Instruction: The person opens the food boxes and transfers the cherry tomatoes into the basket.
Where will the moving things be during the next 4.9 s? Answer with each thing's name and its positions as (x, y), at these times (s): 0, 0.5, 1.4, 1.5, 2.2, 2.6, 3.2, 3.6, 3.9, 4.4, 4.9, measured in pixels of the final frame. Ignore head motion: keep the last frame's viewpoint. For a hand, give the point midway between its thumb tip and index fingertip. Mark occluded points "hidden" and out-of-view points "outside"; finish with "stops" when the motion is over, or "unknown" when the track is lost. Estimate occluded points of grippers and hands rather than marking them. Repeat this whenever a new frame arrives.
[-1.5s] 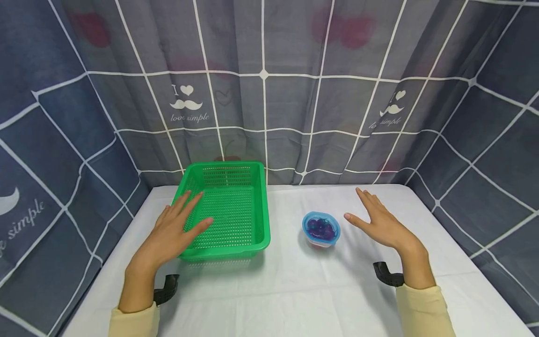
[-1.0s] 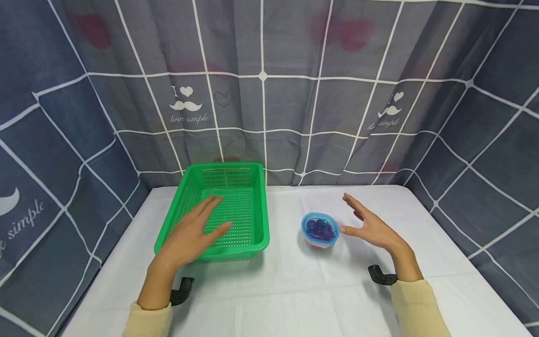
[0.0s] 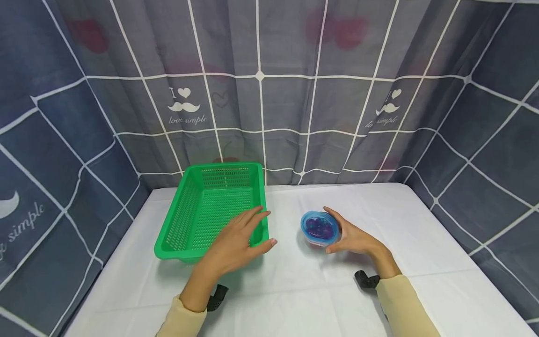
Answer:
left hand: (270, 228) (292, 228) (327, 236) (328, 235) (328, 240) (328, 240) (327, 235) (324, 230) (322, 228) (321, 229) (322, 236)

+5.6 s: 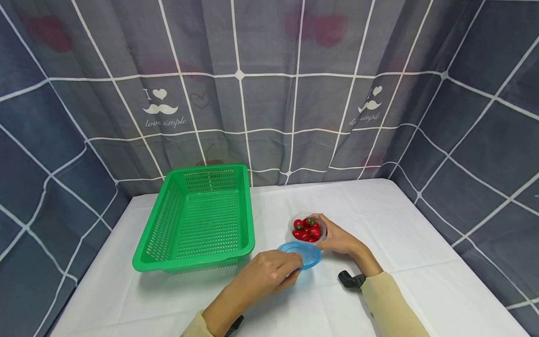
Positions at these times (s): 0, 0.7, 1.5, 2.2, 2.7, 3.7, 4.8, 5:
blue plastic lid: (301, 254) (299, 273) (299, 276) stops
left hand: (298, 270) (291, 292) (295, 294) (302, 267) (307, 243) (314, 229) (315, 234) (315, 233)

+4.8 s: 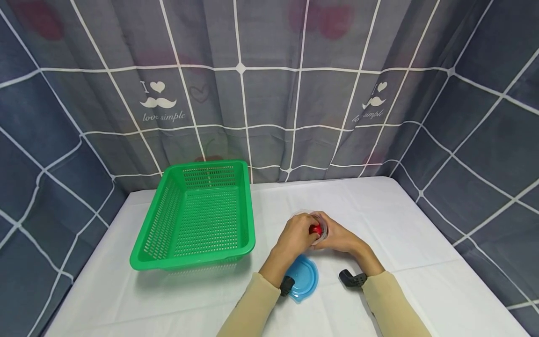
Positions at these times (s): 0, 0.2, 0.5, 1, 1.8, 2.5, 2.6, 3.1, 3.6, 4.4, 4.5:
red cherry tomato: hidden hidden (314, 227) (314, 224) (287, 203) (252, 194) (249, 194) (240, 193) (222, 193) (222, 244) (222, 244)
left hand: (316, 233) (316, 232) (317, 231) (320, 226) (286, 204) (249, 195) (246, 194) (234, 193) (215, 193) stops

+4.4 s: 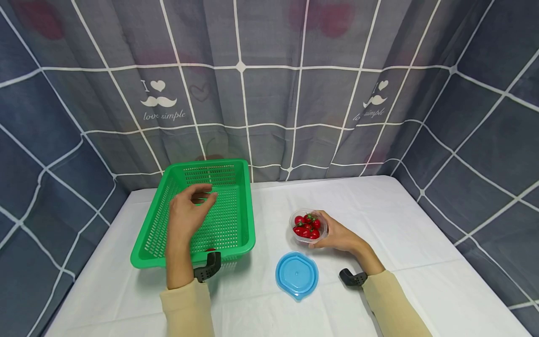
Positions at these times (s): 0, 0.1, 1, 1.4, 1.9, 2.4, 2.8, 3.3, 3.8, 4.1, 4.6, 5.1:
red cherry tomato: hidden hidden hidden hidden hidden (303, 229) (303, 229) (304, 229) (305, 223) (300, 215) (282, 202) (264, 199)
left hand: (210, 191) (213, 191) (268, 198) (291, 210) (303, 223) (308, 232) (308, 233) (309, 233) (309, 225) (303, 216) (283, 204) (266, 200)

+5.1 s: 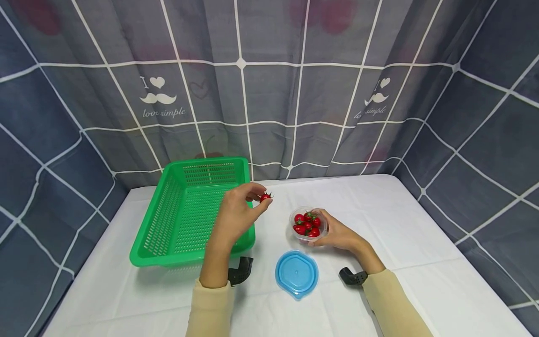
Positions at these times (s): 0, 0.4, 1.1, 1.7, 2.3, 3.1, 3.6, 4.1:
red cherry tomato: (264, 198) (251, 194) (224, 194) (237, 219) stops
left hand: (266, 198) (252, 196) (223, 195) (220, 195) (242, 193) (281, 202) (304, 214) (305, 219)

